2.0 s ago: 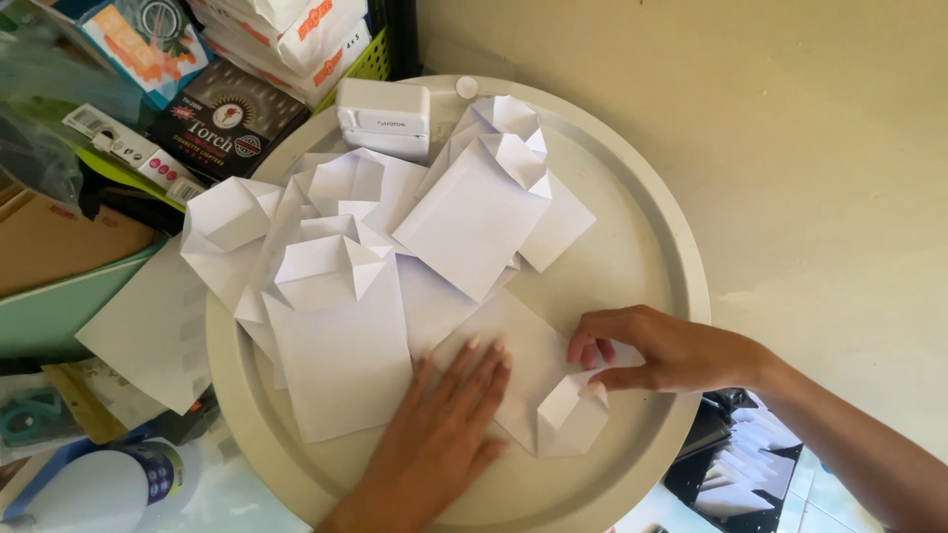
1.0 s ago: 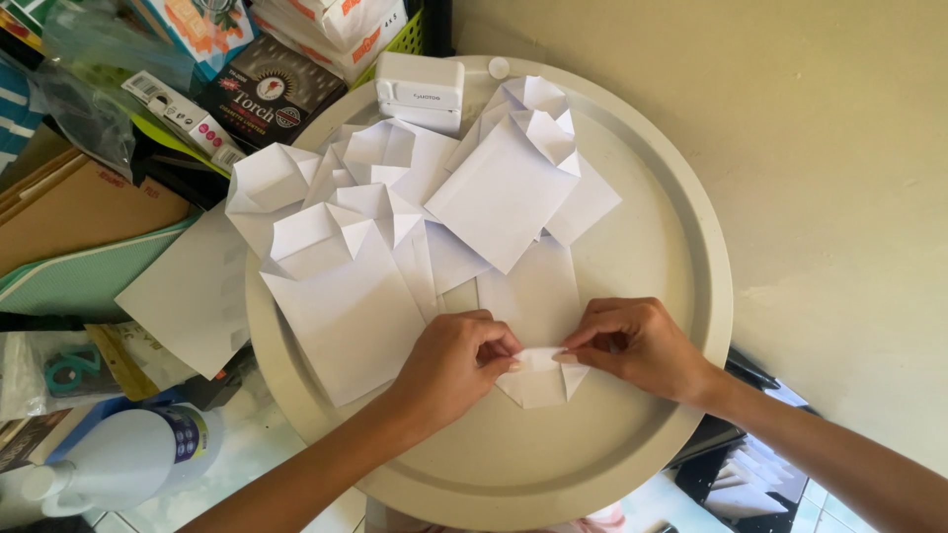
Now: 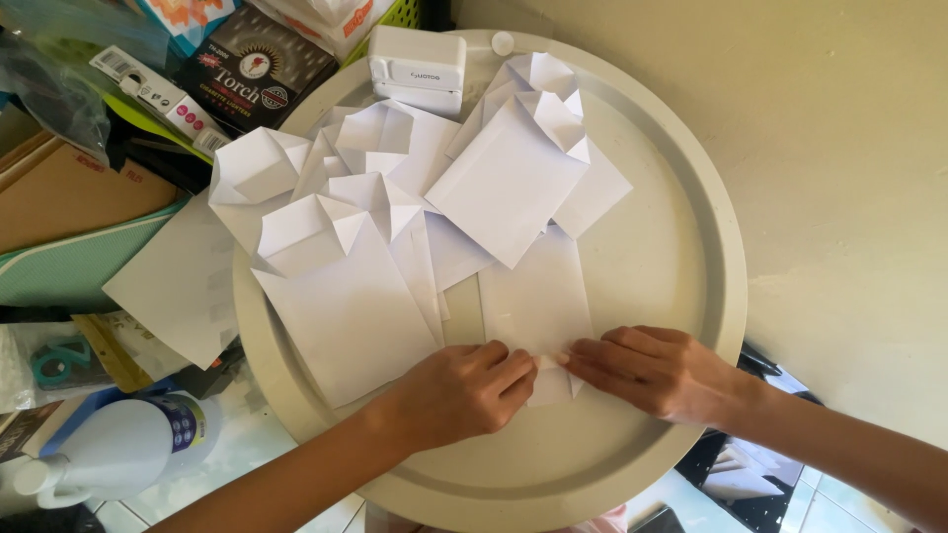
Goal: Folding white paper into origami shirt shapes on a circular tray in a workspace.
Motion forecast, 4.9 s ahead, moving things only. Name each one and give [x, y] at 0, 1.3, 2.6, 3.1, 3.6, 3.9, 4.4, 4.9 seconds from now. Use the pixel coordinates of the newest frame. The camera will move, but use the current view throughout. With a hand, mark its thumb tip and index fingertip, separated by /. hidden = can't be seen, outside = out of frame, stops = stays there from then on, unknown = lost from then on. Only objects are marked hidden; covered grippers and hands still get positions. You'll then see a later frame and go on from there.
left hand: [502, 357]/[515, 371] [518, 363]/[527, 364] [511, 361]/[504, 366] [494, 391]/[515, 364] [527, 434]/[521, 364] [518, 442]/[521, 363] [571, 468]/[524, 357] [562, 453]/[522, 358]
right hand: [598, 367]/[567, 358] [580, 350]/[567, 345] [586, 360]/[559, 352] [592, 365]/[557, 351] [564, 364]/[561, 344] [559, 353]/[567, 349] stops

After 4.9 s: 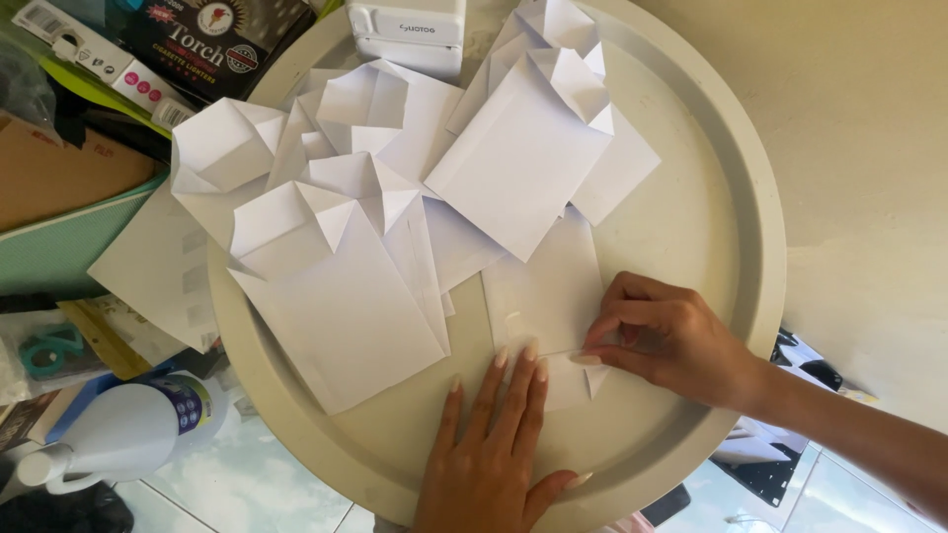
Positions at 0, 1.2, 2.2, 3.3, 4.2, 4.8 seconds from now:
left hand: [588, 469]/[543, 367] [572, 449]/[544, 363] [565, 480]/[528, 386] [544, 468]/[528, 388] [522, 402]/[538, 363] [605, 483]/[549, 364]
right hand: [591, 354]/[589, 346] [617, 423]/[616, 344] [601, 437]/[585, 349] [593, 378]/[554, 367] [612, 404]/[575, 366] [645, 426]/[578, 395]

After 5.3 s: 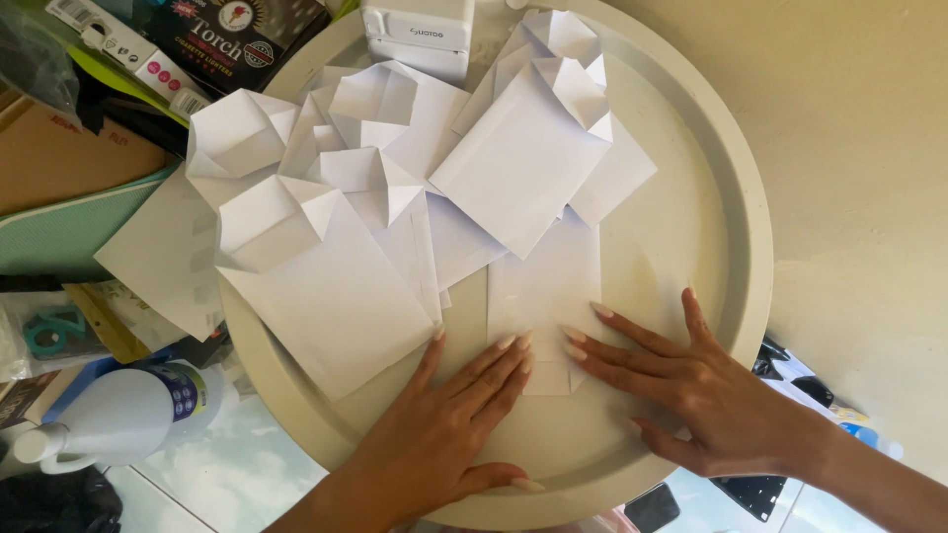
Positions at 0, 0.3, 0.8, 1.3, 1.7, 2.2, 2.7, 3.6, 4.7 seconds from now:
left hand: [531, 475]/[529, 362] [515, 480]/[528, 372] [519, 501]/[524, 362] [504, 474]/[509, 355] [509, 489]/[534, 387] [521, 401]/[537, 378] [511, 391]/[532, 390] [519, 433]/[512, 387] [528, 468]/[521, 367]
right hand: [641, 419]/[577, 353] [622, 425]/[568, 382] [620, 442]/[575, 349] [620, 446]/[574, 368] [616, 416]/[583, 352] [599, 396]/[583, 387] [593, 381]/[588, 385] [553, 378]/[557, 380] [539, 370]/[561, 372]

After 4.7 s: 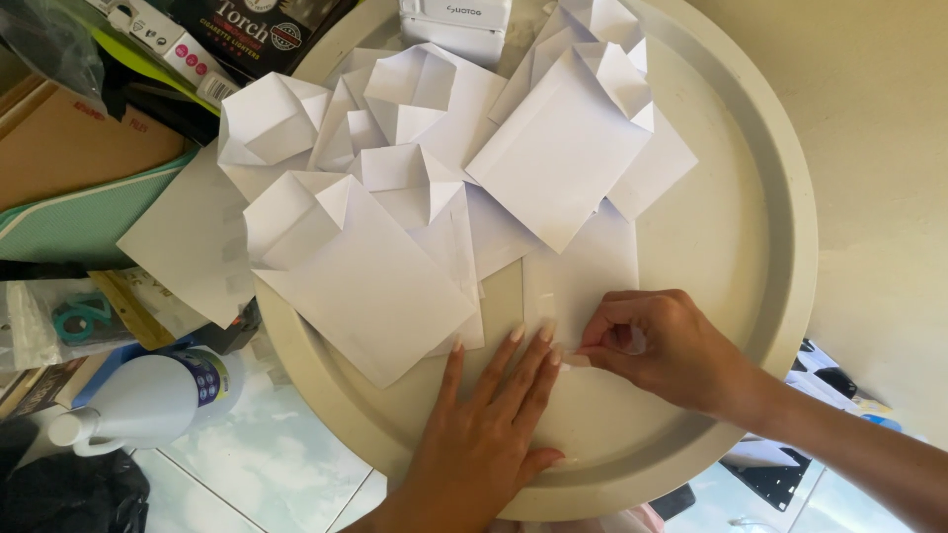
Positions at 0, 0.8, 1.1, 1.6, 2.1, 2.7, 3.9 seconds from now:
left hand: [562, 456]/[559, 355] [575, 443]/[540, 357] [575, 448]/[540, 356] [572, 466]/[538, 356] [576, 465]/[556, 361] [571, 453]/[531, 351] [593, 472]/[557, 364]
right hand: [575, 358]/[597, 360] [577, 361]/[575, 362] [578, 349]/[575, 357] [571, 351]/[582, 358] [569, 353]/[582, 359] stops

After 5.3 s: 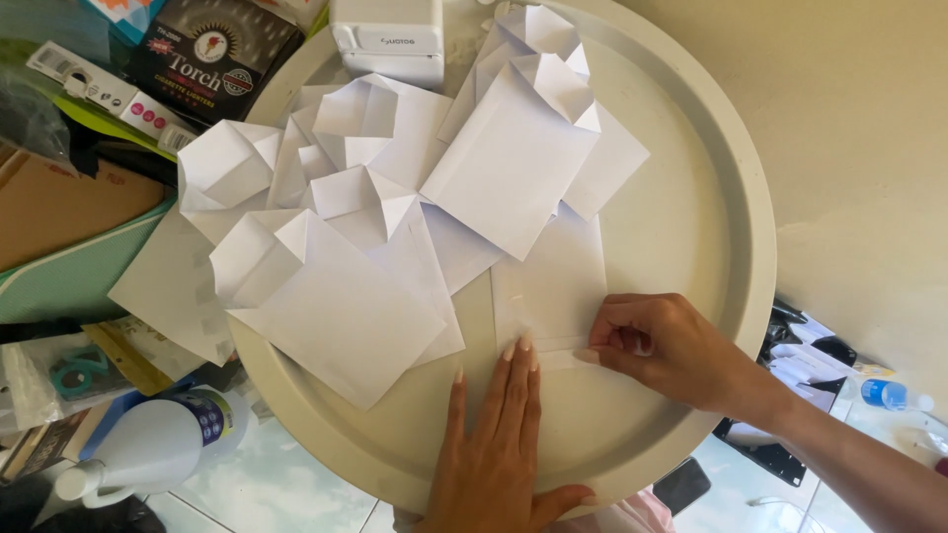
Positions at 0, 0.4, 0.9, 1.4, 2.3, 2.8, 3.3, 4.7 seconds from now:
left hand: [603, 489]/[536, 361] [607, 486]/[531, 356] [606, 483]/[532, 354] [605, 480]/[533, 355] [624, 488]/[559, 357] [631, 483]/[558, 351] [628, 485]/[557, 357] [617, 485]/[542, 355]
right hand: [592, 348]/[603, 362] [573, 350]/[599, 363] [577, 346]/[604, 361] [577, 350]/[598, 362] [615, 389]/[597, 321] [597, 435]/[602, 348] [605, 358]/[598, 350] [583, 392]/[584, 322]

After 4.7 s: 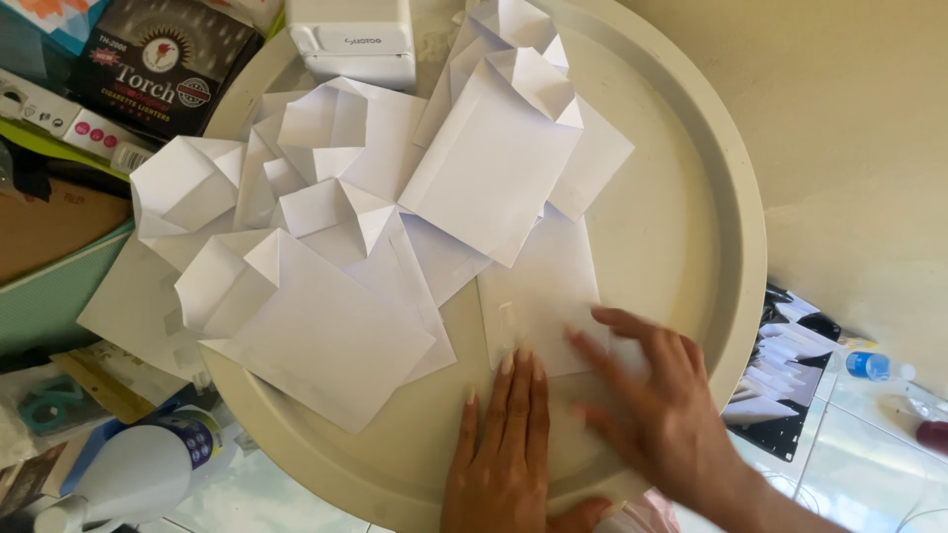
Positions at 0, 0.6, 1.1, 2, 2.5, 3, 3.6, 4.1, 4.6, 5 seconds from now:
left hand: [622, 500]/[537, 368] [624, 492]/[540, 365] [622, 489]/[538, 365] [567, 484]/[527, 371] [572, 470]/[528, 364] [574, 467]/[528, 354] [577, 477]/[524, 357] [577, 472]/[534, 356] [573, 460]/[535, 356] [573, 463]/[535, 355]
right hand: [581, 404]/[579, 332] [571, 460]/[556, 367] [630, 422]/[601, 341] [599, 359]/[595, 364] [594, 356]/[579, 347] [597, 361]/[587, 349] [579, 354]/[596, 365] [586, 356]/[599, 366] [566, 449]/[564, 349] [603, 439]/[601, 346]

